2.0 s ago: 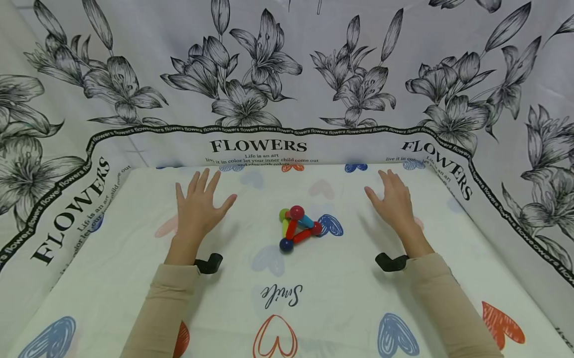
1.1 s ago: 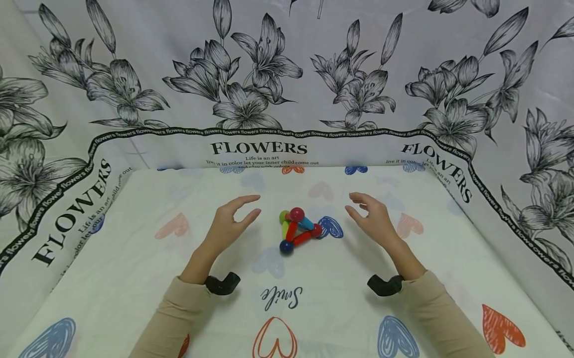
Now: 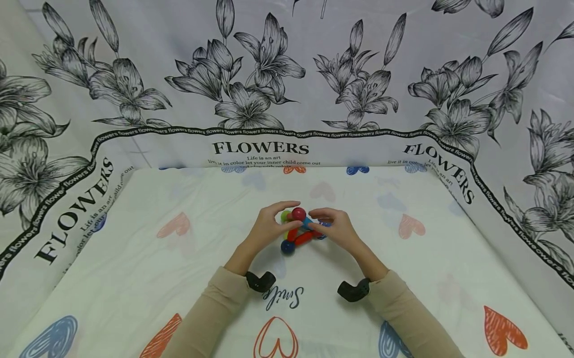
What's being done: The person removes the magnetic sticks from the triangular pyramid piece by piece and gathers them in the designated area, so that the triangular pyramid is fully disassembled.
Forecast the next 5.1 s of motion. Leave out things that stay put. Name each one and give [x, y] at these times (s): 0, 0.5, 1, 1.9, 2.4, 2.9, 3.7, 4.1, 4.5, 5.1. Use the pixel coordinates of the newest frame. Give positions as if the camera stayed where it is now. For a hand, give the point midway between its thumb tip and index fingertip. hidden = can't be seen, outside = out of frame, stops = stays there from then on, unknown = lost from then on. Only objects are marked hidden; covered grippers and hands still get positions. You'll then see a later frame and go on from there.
crimson magnetic ball: [299, 214] [299, 214] [298, 214] [284, 214] [274, 214] [269, 216] [257, 220] [256, 223] [257, 227] [259, 230]
red magnetic stick: [292, 234] [292, 234] [292, 234] [285, 232] [280, 232] [276, 233] [269, 234] [270, 235] [272, 237] [273, 239]
light blue magnetic stick: [308, 223] [308, 221] [307, 221] [316, 219] [320, 221] [322, 223] [325, 226] [329, 227] [332, 230] [335, 233]
left hand: [295, 214] [297, 215] [296, 216] [281, 216] [271, 217] [265, 218] [253, 222] [251, 226] [251, 229] [253, 233]
right hand: [303, 220] [298, 220] [297, 220] [307, 220] [313, 220] [317, 222] [321, 225] [325, 228] [329, 232] [333, 235]

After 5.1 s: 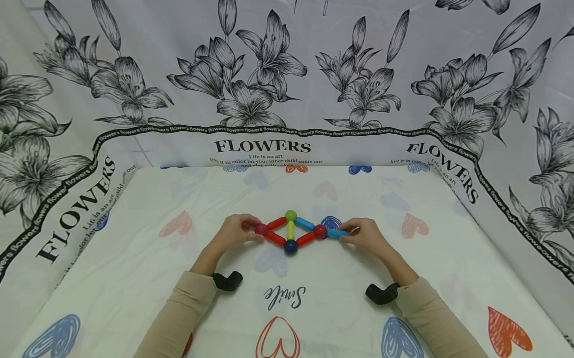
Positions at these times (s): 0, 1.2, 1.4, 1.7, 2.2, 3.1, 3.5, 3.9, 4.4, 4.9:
right hand: [335, 235] [301, 215] [290, 214] [278, 213] [264, 219] [263, 229] [263, 223] [264, 221] [265, 223] [262, 233]

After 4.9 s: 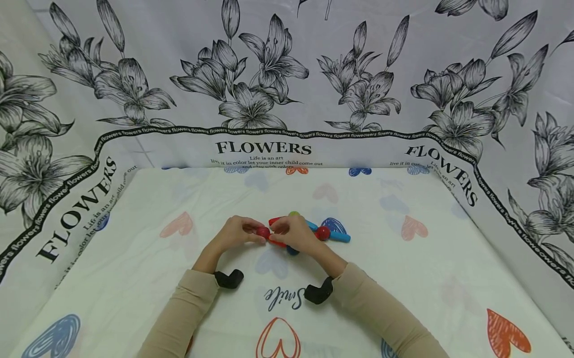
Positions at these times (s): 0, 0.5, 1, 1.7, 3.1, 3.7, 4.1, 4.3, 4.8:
crimson magnetic ball: [263, 233] [262, 232] [262, 232] [262, 231] [251, 205] [249, 199] stops
left hand: [257, 236] [257, 236] [257, 236] [257, 234] [245, 205] [242, 198] stops

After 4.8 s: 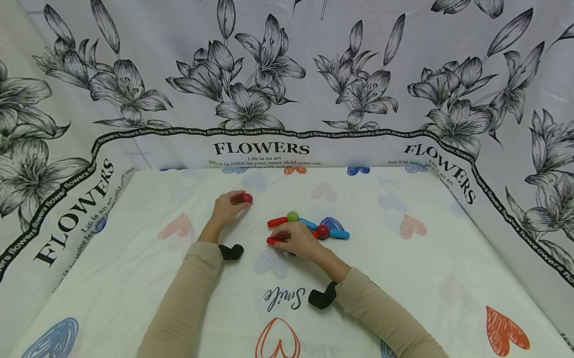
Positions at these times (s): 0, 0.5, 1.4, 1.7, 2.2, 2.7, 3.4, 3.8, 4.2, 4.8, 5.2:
red magnetic stick: [277, 222] [277, 222] [277, 222] [277, 222] [277, 221] [277, 221] [277, 221] [268, 220] [253, 218] [237, 218] [224, 214]
left hand: [240, 198] [238, 198] [254, 211] [264, 219] [272, 223] [272, 223] [271, 223] [263, 222] [247, 221] [230, 219] [217, 216]
right hand: [265, 243] [268, 239] [276, 230] [280, 224] [286, 216] stops

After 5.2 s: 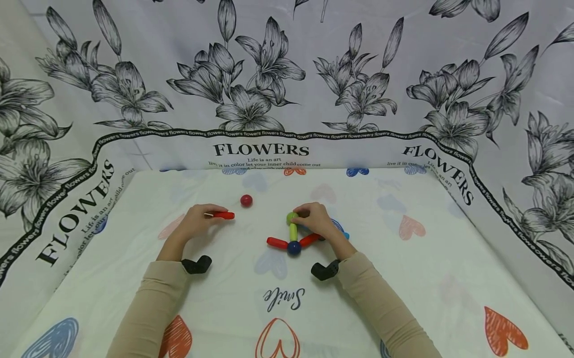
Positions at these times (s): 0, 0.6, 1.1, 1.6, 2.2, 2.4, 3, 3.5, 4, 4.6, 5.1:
red magnetic stick: [224, 215] [213, 216] stops
left hand: [217, 217] [207, 217] [206, 217] [208, 215] [220, 218] [227, 220] [248, 230] [266, 238] [275, 246] [275, 246] [269, 246]
right hand: [285, 217] [286, 217] [285, 217] [285, 217] [287, 218] [287, 219] [287, 241] [286, 250] stops

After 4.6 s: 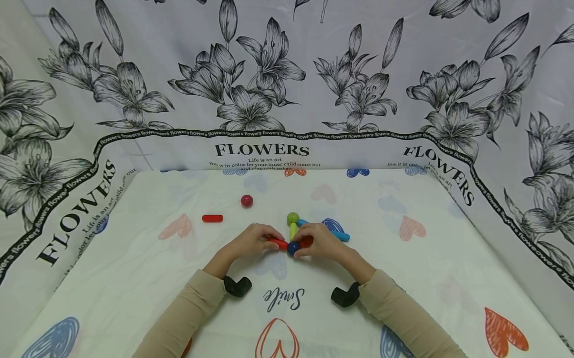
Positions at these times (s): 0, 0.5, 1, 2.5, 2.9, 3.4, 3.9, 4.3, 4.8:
red magnetic stick: [278, 243] [272, 242] [260, 240] [222, 230] [212, 229] stops
left hand: [275, 245] [270, 246] [256, 243] [216, 233] [206, 231] [202, 229] stops

